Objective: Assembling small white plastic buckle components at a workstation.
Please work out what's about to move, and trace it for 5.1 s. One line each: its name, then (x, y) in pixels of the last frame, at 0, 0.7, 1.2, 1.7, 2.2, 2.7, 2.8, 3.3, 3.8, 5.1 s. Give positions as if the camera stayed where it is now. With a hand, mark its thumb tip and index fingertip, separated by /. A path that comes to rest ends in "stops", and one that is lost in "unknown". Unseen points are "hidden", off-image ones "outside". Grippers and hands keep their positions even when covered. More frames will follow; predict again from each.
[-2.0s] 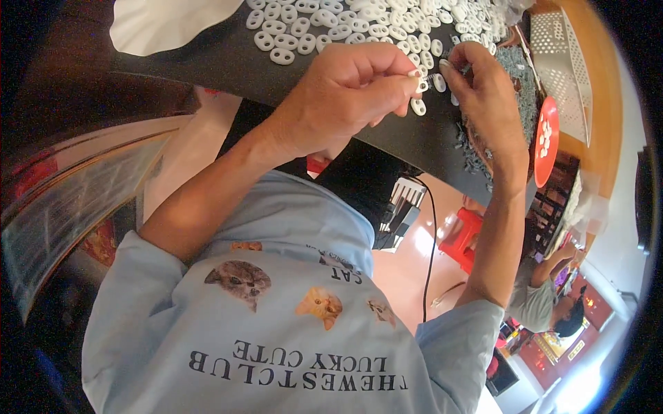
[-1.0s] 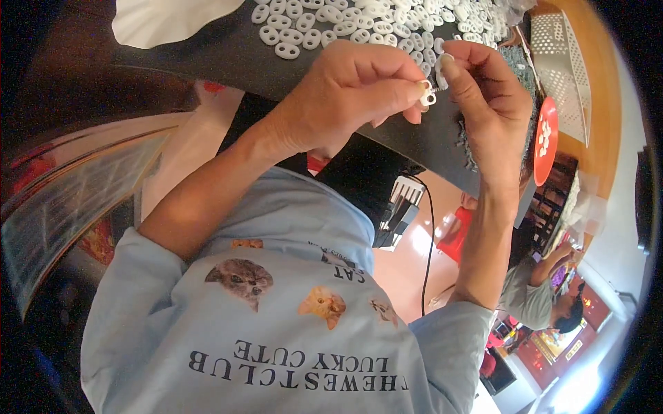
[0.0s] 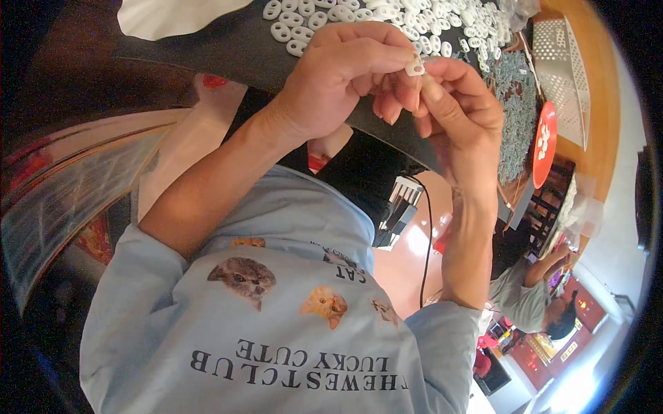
white plastic buckle plunger: (414, 67) (415, 72) (418, 91) (421, 105) (424, 104) (426, 104) (426, 104) (428, 93) (432, 107) (426, 119)
white oval buckle shell: hidden hidden (460, 90) (444, 106) (443, 104) (438, 99) (438, 98) (439, 85) (439, 110) (432, 122)
left hand: (394, 49)/(410, 77) (399, 55)/(415, 79) (412, 78)/(411, 97) (417, 94)/(413, 112) (419, 94)/(414, 112) (427, 95)/(418, 114) (427, 95)/(418, 113) (426, 84)/(419, 107) (435, 90)/(427, 110) (432, 103)/(414, 120)
right hand: (430, 80)/(416, 66) (422, 80)/(410, 87) (478, 80)/(451, 94) (456, 91)/(442, 116) (451, 91)/(442, 115) (442, 89)/(427, 101) (442, 87)/(426, 98) (438, 87)/(434, 100) (417, 116)/(441, 104) (403, 133)/(436, 119)

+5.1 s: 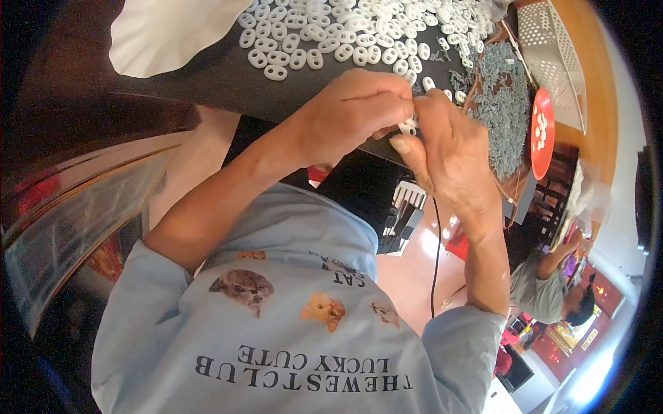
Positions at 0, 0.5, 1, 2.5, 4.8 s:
left hand: (409, 108)/(395, 127) (406, 116)/(387, 132) (400, 129)/(380, 130) (264, 410)/(303, 392) unknown
right hand: (386, 141)/(418, 123) (392, 146)/(417, 126) (387, 139)/(414, 130) (548, 137)/(544, 143) (560, 366)/(580, 355)

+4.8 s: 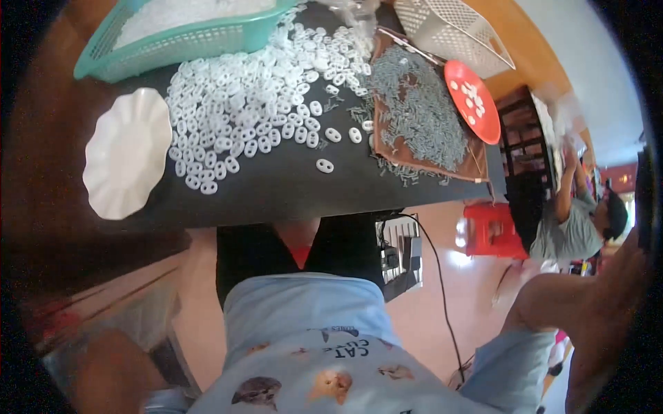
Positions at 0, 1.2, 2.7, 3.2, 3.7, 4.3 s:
right hand: (609, 288)/(625, 260) (352, 93)/(342, 83) (318, 120)/(305, 112) (324, 103)/(312, 95) (318, 118)/(312, 110) (314, 102)/(303, 94)

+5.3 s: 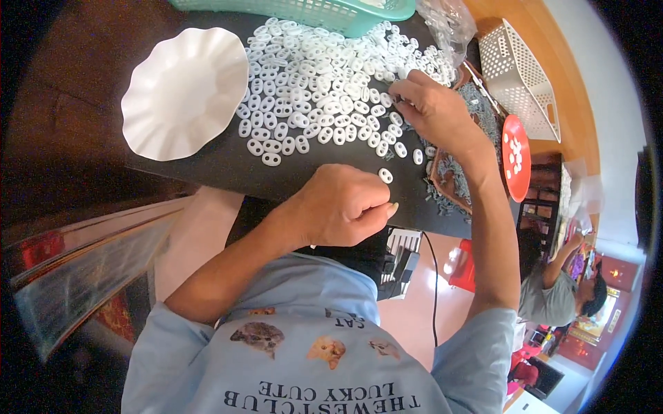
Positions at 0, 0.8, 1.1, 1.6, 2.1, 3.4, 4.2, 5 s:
white plastic buckle plunger: hidden (404, 96) (403, 101) (393, 155) (376, 185) (383, 190) stops
left hand: (388, 209)/(362, 208) (386, 115)/(383, 107) (398, 92)/(388, 90) (379, 165)/(377, 154) (371, 192)/(367, 189) (376, 192)/(373, 196) (375, 192)/(372, 197) (371, 197)/(368, 194)
right hand: (404, 104)/(398, 92) (412, 107)/(422, 104) (411, 115)/(420, 115) (402, 159)/(406, 161) (385, 188)/(388, 187) (426, 102)/(422, 94) (432, 101)/(428, 89) (437, 125)/(439, 117)

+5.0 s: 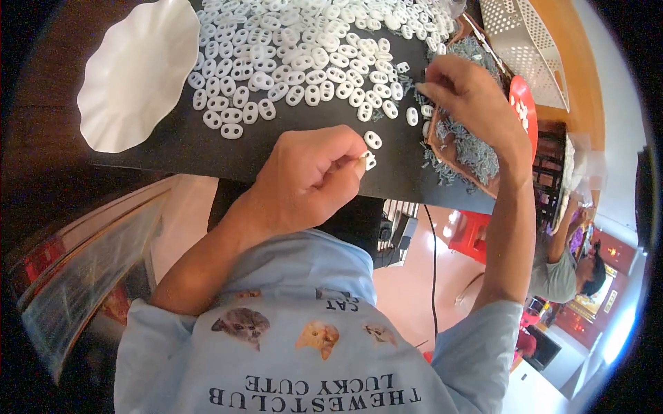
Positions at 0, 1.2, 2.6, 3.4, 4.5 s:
white plastic buckle plunger: (368, 160) (366, 163) (354, 139) (355, 137) (363, 144)
left hand: (355, 168)/(351, 165) (354, 169)/(351, 167) (346, 135)/(364, 135) (348, 134)/(362, 136) (354, 145)/(353, 158)
right hand: (435, 82)/(436, 73) (427, 68)/(427, 62) (391, 131)/(390, 125) (383, 131)/(387, 134) (377, 134)/(382, 137)

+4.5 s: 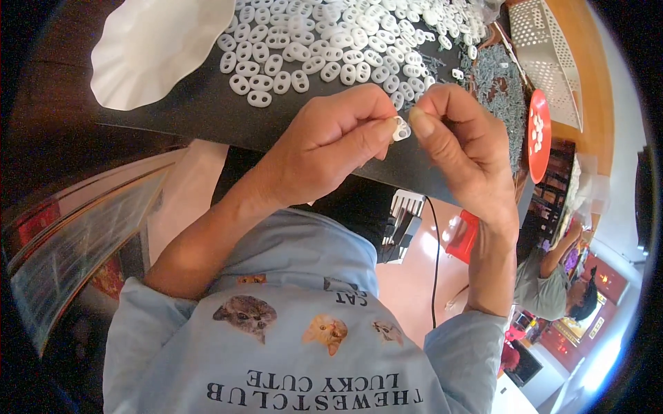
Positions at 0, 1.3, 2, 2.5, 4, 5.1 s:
white plastic buckle plunger: (400, 128) (394, 127) (396, 136) (389, 138) (398, 125) (397, 129)
white oval buckle shell: hidden hidden hidden hidden (430, 100) (408, 125)
right hand: (416, 121)/(419, 125) (412, 122)/(410, 130) (408, 131)/(410, 143) (399, 130)/(404, 138) (433, 96)/(436, 112) (415, 117)/(418, 130)

